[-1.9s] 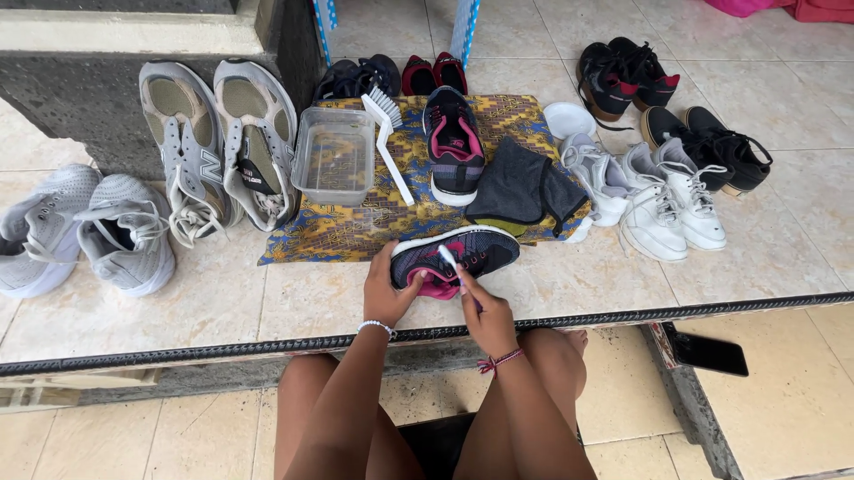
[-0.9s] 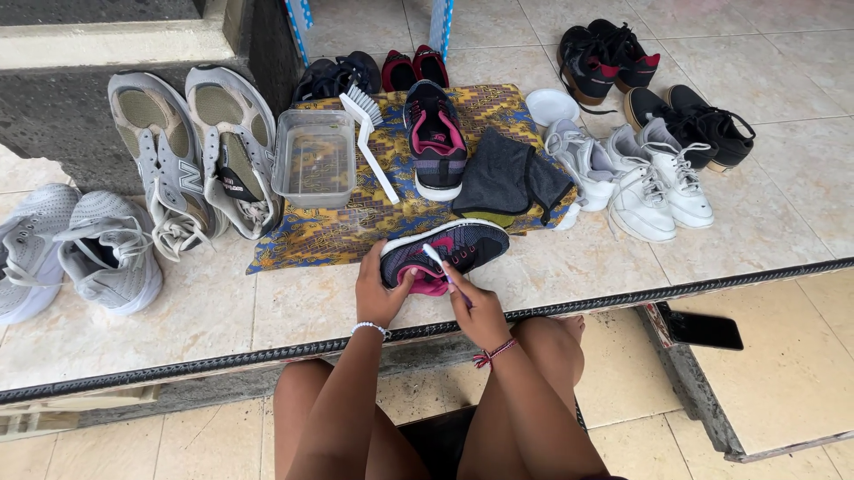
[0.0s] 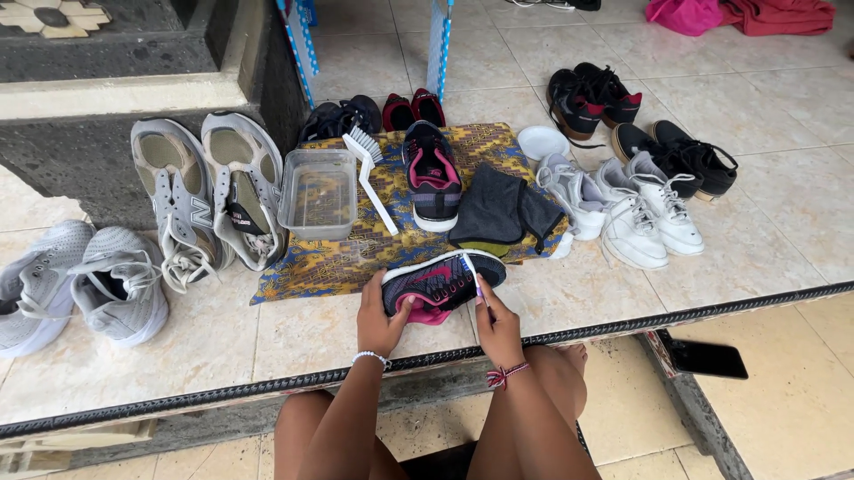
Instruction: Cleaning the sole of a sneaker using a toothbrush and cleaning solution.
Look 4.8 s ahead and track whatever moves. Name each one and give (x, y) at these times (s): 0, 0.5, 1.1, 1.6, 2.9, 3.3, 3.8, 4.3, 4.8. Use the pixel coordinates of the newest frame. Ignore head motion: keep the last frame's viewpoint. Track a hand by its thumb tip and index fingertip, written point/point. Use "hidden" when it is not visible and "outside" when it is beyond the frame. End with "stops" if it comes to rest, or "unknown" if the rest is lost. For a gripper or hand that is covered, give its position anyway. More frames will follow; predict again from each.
purple and white toothbrush: (476, 283) (471, 282) (483, 280) (491, 277) (461, 296) (447, 302) (445, 303) (459, 297) (445, 300)
right hand: (485, 305)/(478, 280) (480, 305)/(473, 281) (489, 297)/(484, 273) (497, 299)/(492, 275) (472, 318)/(462, 292) (460, 323)/(448, 297) (457, 327)/(443, 298) (468, 319)/(457, 291) (457, 322)/(444, 295)

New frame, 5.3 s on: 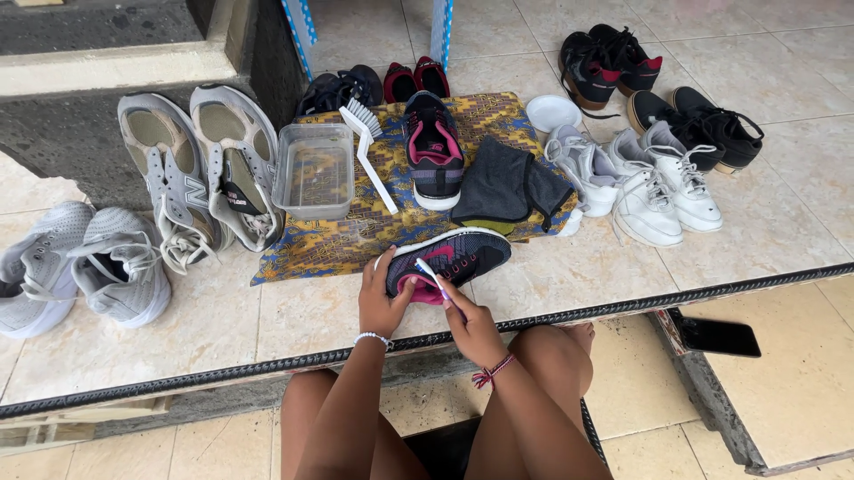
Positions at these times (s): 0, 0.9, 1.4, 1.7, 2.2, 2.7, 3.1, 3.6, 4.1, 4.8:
purple and white toothbrush: (439, 284) (478, 263) (479, 259) (451, 276) (460, 272) (482, 262) (480, 261) (481, 256) (480, 257) (466, 265)
right hand: (450, 306)/(434, 278) (489, 284)/(479, 256) (487, 283)/(481, 257) (461, 296)/(448, 272) (470, 291)/(458, 267) (489, 284)/(484, 261) (488, 283)/(480, 258) (492, 276)/(482, 252) (490, 278)/(482, 254) (472, 286)/(463, 257)

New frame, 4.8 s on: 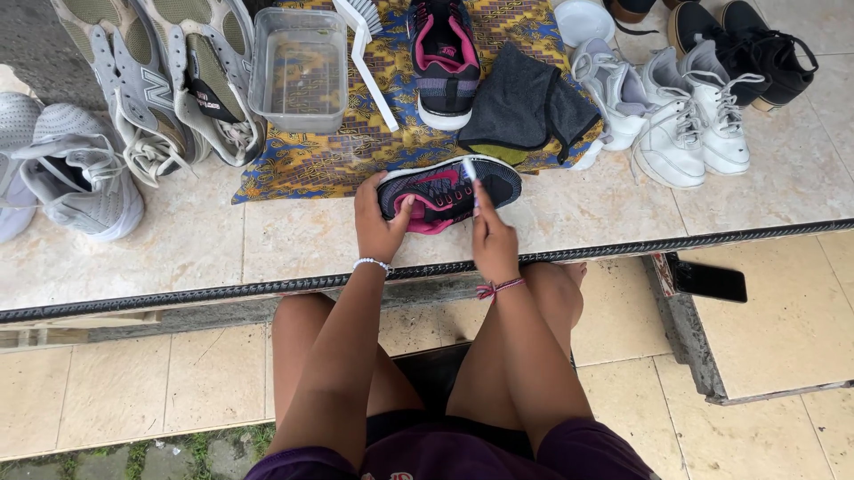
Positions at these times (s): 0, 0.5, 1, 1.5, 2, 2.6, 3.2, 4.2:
purple and white toothbrush: (475, 191) (497, 180) (488, 185) (453, 207) (478, 195) (444, 211) (480, 190) (469, 194)
right hand: (479, 214)/(473, 181) (498, 205)/(499, 175) (486, 210)/(488, 175) (459, 234)/(450, 198) (483, 221)/(482, 186) (452, 236)/(443, 200) (481, 216)/(480, 179) (471, 221)/(470, 184)

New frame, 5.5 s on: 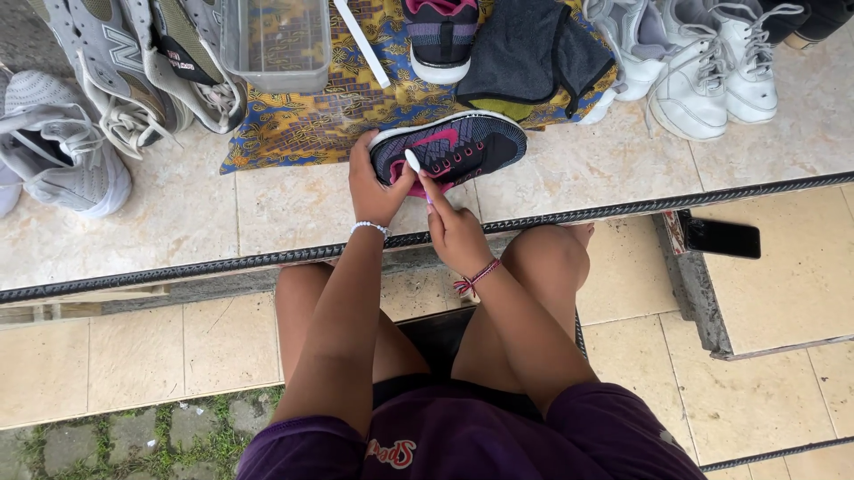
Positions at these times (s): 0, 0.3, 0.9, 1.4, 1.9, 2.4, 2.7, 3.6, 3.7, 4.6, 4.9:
black and pink sneaker: (447, 151) (446, 151) (444, 151) (444, 152) (444, 150) (444, 150) (445, 150) (447, 150) (445, 149) (446, 156) (428, 153)
purple and white toothbrush: (424, 183) (459, 159) (484, 146) (481, 136) (437, 165) (446, 139) (427, 169) (434, 166) (469, 142) (447, 161) (456, 135)
left hand: (409, 163)/(377, 133) (411, 162)/(377, 133) (410, 162)/(376, 132) (409, 162)/(375, 133) (410, 160)/(376, 130) (410, 159)/(377, 132) (411, 160)/(377, 132) (411, 159)/(378, 130) (410, 160)/(377, 130) (397, 150)/(382, 135) (405, 191)/(364, 137)
right hand: (432, 211)/(418, 176) (463, 187)/(460, 151) (486, 174)/(484, 135) (482, 163)/(480, 123) (449, 192)/(433, 161) (458, 163)/(443, 131) (439, 193)/(423, 165) (449, 188)/(435, 159) (474, 170)/(467, 136) (428, 193)/(443, 150) (439, 163)/(440, 137)

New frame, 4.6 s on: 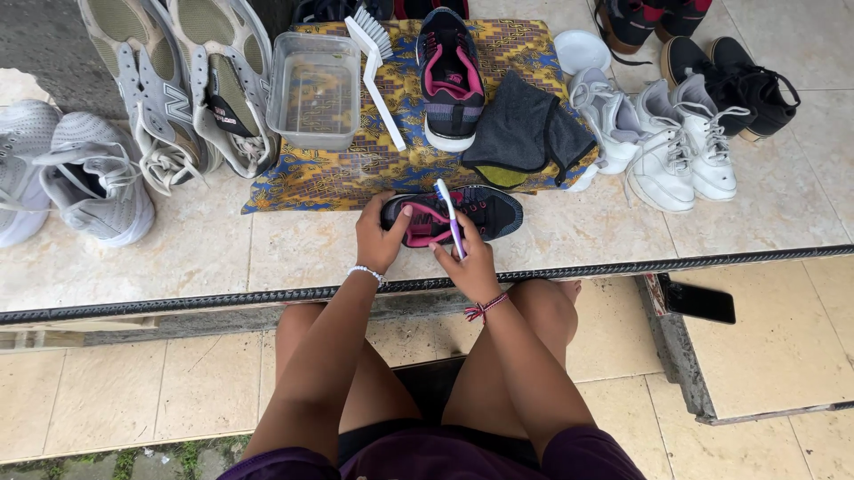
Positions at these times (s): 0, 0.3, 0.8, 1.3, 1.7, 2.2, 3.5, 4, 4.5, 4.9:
black and pink sneaker: (451, 216) (436, 213) (417, 198) (415, 208) (416, 203) (418, 201) (436, 202) (432, 202) (441, 209) (443, 216)
purple and white toothbrush: (452, 220) (462, 199) (411, 156) (340, 120) (341, 103) (383, 166) (398, 223) (461, 206) (481, 213) (484, 219)
left hand: (409, 208)/(395, 194) (414, 245)/(380, 195) (406, 217)/(377, 206) (401, 221)/(373, 204) (396, 217)/(378, 205) (391, 211)/(374, 204) (401, 217)/(386, 213) (394, 212)/(362, 188) (424, 226)/(380, 199) (422, 229)/(379, 192)
right hand: (433, 247)/(449, 211) (445, 222)/(448, 199) (425, 190)/(416, 161) (363, 144)/(358, 127) (359, 117)/(352, 100) (420, 191)/(395, 163) (424, 245)/(401, 226) (470, 237)/(467, 202) (483, 244)/(484, 206) (483, 243)/(482, 210)

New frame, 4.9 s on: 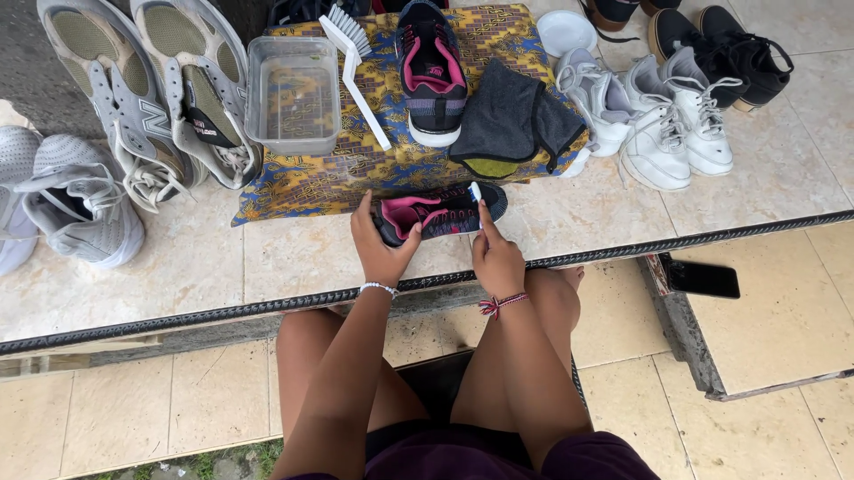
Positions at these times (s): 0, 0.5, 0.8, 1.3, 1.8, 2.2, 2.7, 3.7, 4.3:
purple and white toothbrush: (480, 212) (490, 208) (495, 213) (483, 216) (474, 214) (472, 222) (489, 214) (462, 222) (485, 214)
left hand: (418, 227)/(370, 192) (415, 218)/(389, 213) (412, 215)/(388, 212) (411, 215)/(385, 205) stops
right hand: (481, 237)/(478, 202) (488, 229)/(484, 197) (496, 232)/(490, 203) (481, 237)/(475, 204) (476, 234)/(469, 202) (472, 248)/(468, 213) (490, 236)/(488, 203) (468, 247)/(461, 214) (485, 236)/(484, 203)

